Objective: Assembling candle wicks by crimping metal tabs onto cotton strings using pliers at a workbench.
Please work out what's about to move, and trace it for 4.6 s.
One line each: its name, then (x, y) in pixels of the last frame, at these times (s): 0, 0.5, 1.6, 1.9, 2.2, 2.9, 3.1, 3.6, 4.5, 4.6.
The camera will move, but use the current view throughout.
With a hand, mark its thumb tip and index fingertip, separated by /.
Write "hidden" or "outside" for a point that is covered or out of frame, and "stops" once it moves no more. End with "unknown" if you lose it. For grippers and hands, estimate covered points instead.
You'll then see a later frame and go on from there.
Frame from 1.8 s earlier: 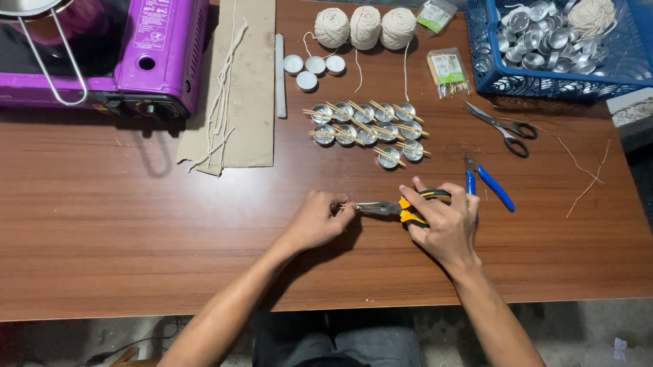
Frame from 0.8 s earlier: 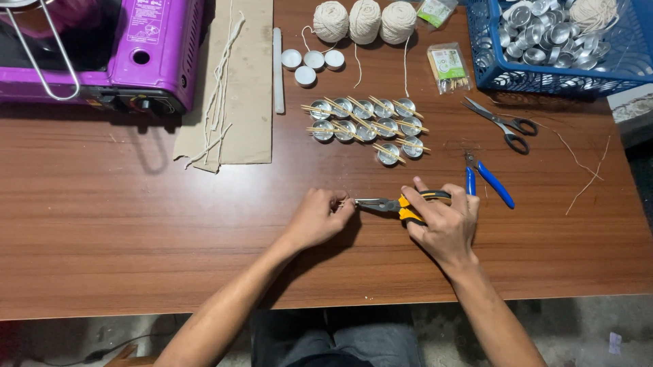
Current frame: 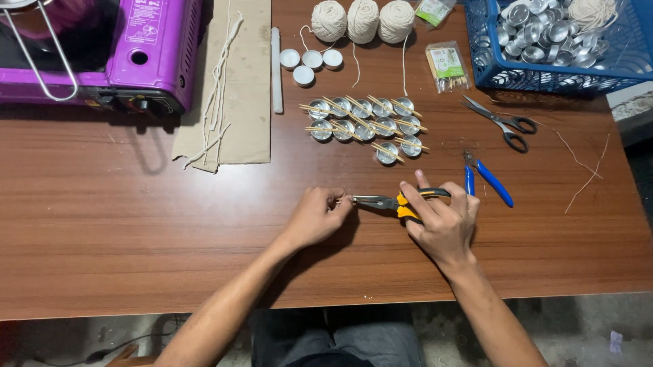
yellow and black needle-nose pliers: (399, 205) (399, 204) (400, 204) (415, 197) (429, 191) (390, 189) (391, 194) (390, 199) stops
small wooden stick wick holder: (346, 200) (347, 199) (348, 199) (357, 191) (364, 189) (370, 202) (372, 207) stops
left hand: (349, 202)/(341, 215) (349, 201)/(341, 216) (350, 201)/(343, 216) (352, 191)/(352, 207) (353, 191)/(358, 207) (358, 201)/(373, 211) (361, 206)/(373, 218) stops
right hand: (414, 204)/(402, 186) (416, 206)/(405, 189) (416, 203)/(404, 188) (431, 201)/(419, 177) (435, 207)/(427, 173) (389, 196)/(375, 170) (386, 199)/(374, 176) (384, 203)/(374, 183) stops

